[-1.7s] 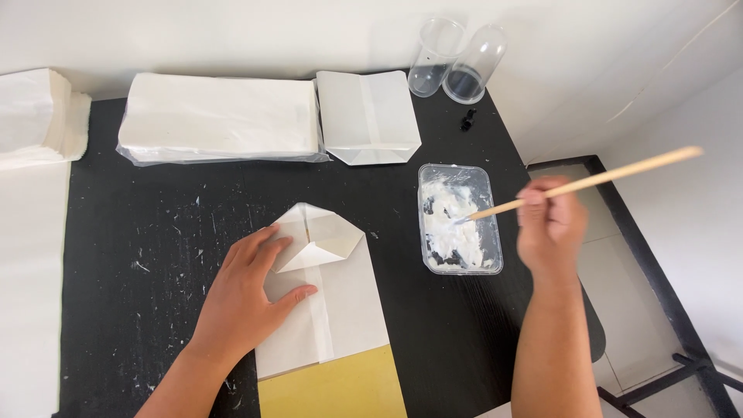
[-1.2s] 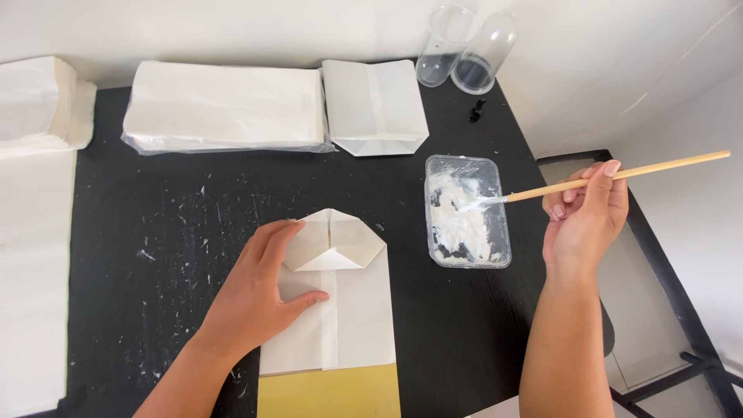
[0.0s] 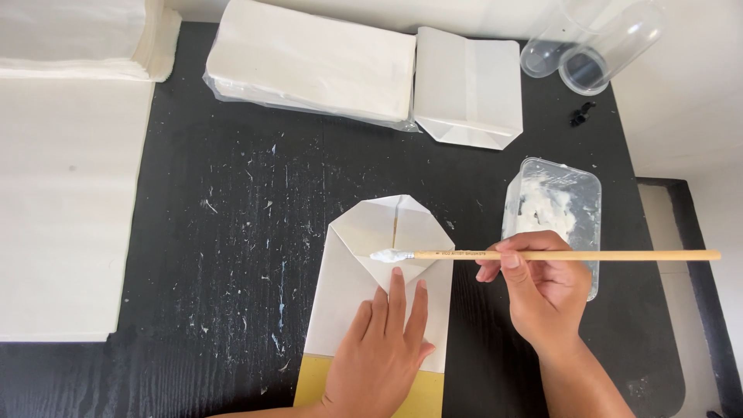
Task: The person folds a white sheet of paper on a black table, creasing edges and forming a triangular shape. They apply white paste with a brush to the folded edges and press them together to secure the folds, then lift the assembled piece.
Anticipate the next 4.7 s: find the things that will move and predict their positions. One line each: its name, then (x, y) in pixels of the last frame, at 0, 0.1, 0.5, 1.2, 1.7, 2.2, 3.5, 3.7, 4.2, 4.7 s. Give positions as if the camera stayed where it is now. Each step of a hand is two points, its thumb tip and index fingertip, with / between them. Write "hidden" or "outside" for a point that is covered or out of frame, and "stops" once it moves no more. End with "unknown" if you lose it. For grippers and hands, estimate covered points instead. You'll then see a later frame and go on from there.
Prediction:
wooden-handled paintbrush: (546, 255) (536, 255) (530, 256) (524, 258) (533, 265) (522, 266) (554, 284) (551, 284) (559, 289) (559, 294)
left hand: (430, 344)/(420, 286) (431, 347)/(427, 287) (431, 350)/(429, 285) (433, 351)/(426, 289) (434, 352)/(426, 290) (433, 352)/(427, 290) (433, 360)/(434, 299) (433, 361)/(436, 300) (432, 359)/(435, 303) (420, 352)/(435, 303)
right hand: (505, 252)/(499, 250) (497, 255)/(492, 251) (491, 255)/(487, 252) (479, 257)/(474, 254) (485, 259)/(482, 259) (480, 263)/(476, 258) (504, 277)/(504, 277) (495, 280)/(494, 275) (506, 284)/(507, 286) (517, 292)/(511, 289)

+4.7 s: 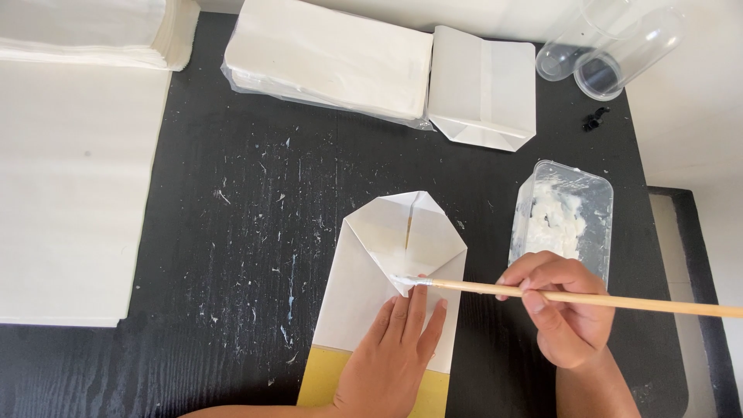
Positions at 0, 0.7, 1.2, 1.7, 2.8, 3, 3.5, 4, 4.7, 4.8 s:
wooden-handled paintbrush: (572, 297) (581, 287) (608, 258) (607, 253) (575, 235) (585, 234) (584, 236) (613, 234) (593, 234) (588, 234)
folded white paper bag with yellow card insert: (390, 313) (390, 314) (390, 314) (409, 302) stops
left hand: (427, 350)/(444, 303) (431, 351)/(448, 308) (396, 324)/(415, 237) (407, 306)/(383, 212) (393, 269)/(409, 250) stops
right hand: (530, 293)/(524, 290) (558, 282)/(551, 281) (618, 249)/(594, 255) (597, 245)/(578, 253) (549, 229)/(535, 241) (558, 227)/(542, 240) (552, 227)/(537, 241) (590, 223)/(575, 238) (559, 223)/(545, 235) (553, 223)/(541, 236)

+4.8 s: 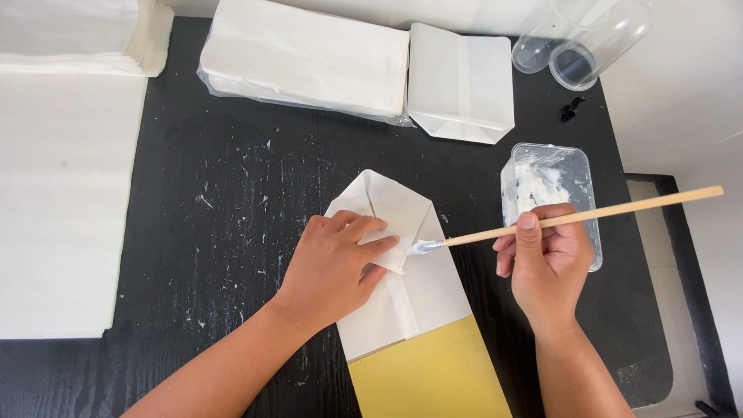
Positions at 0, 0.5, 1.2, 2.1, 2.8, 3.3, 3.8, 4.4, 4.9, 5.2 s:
wooden-handled paintbrush: (565, 219) (556, 214) (573, 213) (631, 158) (592, 146) stops
left hand: (380, 266)/(393, 245) (380, 265)/(395, 244) (380, 266)/(395, 244) (379, 265)/(391, 237) (376, 263)/(382, 233) (367, 255)/(376, 233) (368, 245)/(373, 229) (364, 242)/(377, 224) (368, 284)/(347, 246) (385, 296)/(347, 252)
right hand: (532, 211)/(522, 224) (525, 207)/(515, 220) (538, 203)/(528, 216) (604, 154)/(594, 151) (420, 258)/(399, 224) (408, 251)/(396, 215) (400, 247)/(392, 223) (397, 238)/(393, 215) (401, 246)/(402, 226) (390, 248)/(382, 211)

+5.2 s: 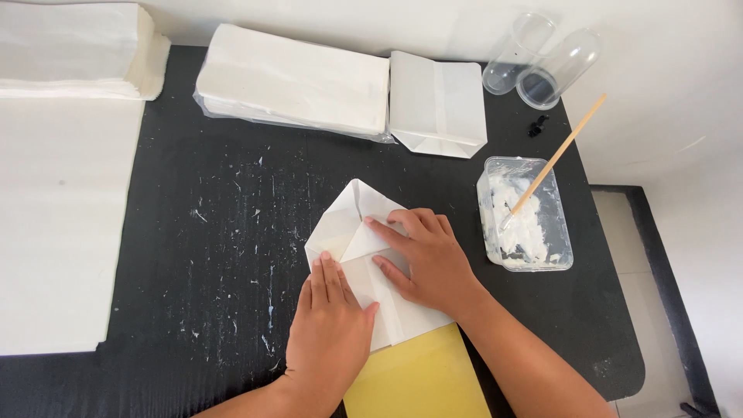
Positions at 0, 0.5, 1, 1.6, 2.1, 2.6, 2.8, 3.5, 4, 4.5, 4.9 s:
left hand: (374, 305)/(337, 264) (382, 262)/(365, 249) (371, 268)/(341, 265) (354, 267)/(351, 249) (351, 267)/(352, 248) (350, 270)/(344, 254) (350, 272)/(345, 252) (346, 274)/(344, 256) (341, 272)/(344, 253) (347, 265)/(346, 251) (372, 277)/(371, 242)
right hand: (378, 258)/(370, 223) (382, 258)/(376, 220) (396, 250)/(397, 225) (387, 255)/(378, 223) (396, 244)/(382, 217) (416, 255)/(410, 238) (401, 259)/(392, 243) (379, 261)/(370, 229) (399, 258)/(395, 228) (384, 263)/(379, 228) (431, 243)/(428, 210)

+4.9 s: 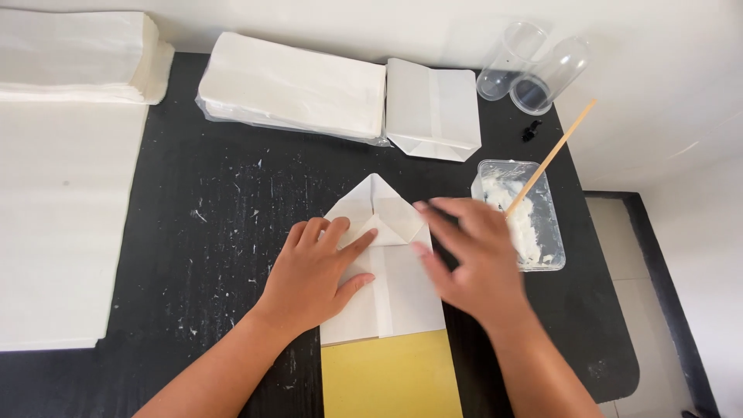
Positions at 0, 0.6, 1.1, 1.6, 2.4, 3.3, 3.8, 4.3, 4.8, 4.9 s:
wooden-handled paintbrush: (547, 164) (545, 167) (607, 165) (650, 192) (676, 205) (632, 200) (584, 216) (494, 231) (482, 246) (475, 248)
folded white paper bag with yellow card insert: (381, 300) (384, 301) (384, 299) (385, 298) (383, 302) (391, 322) (381, 322) (380, 318) stops
left hand: (370, 274)/(369, 241) (372, 277)/(372, 228) (371, 277)/(364, 229) (371, 278)/(362, 226) (366, 289)/(353, 237) (388, 334)/(398, 263) (413, 312)/(402, 248) (415, 313)/(397, 250) (414, 312)/(395, 246) (414, 312)/(395, 244)
right hand: (427, 240)/(423, 208) (547, 175)/(538, 167) (588, 181)/(591, 176) (599, 202)/(620, 202) (685, 202)/(681, 203) (641, 201)/(643, 194) (583, 209)/(584, 198) (450, 229)/(462, 219) (424, 237)/(435, 228) (417, 243)/(428, 229)

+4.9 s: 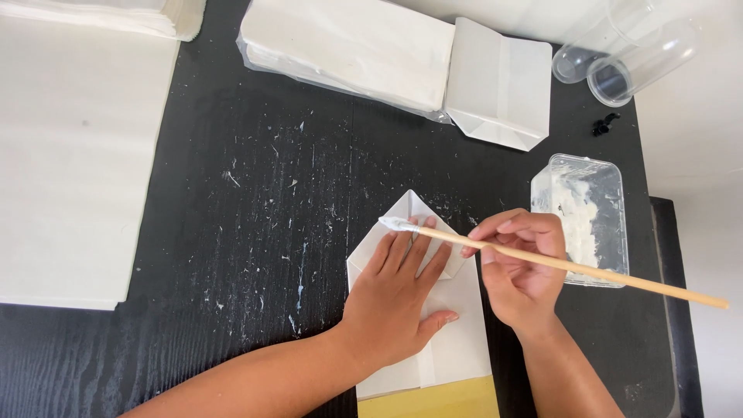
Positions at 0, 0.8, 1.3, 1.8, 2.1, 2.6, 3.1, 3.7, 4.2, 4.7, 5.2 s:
wooden-handled paintbrush: (554, 262) (544, 258) (561, 256) (547, 268) (550, 274) (559, 234) (550, 218) (552, 225) (567, 227) (579, 251) (555, 269)
right hand: (485, 246)/(505, 234) (473, 245)/(494, 228) (485, 236)/(508, 224) (477, 246)/(498, 228) (479, 251)/(501, 232) (500, 223)/(515, 213) (499, 206)/(512, 201) (500, 210)/(513, 208) (508, 210)/(522, 208) (515, 224)/(536, 214) (490, 238)/(513, 227)

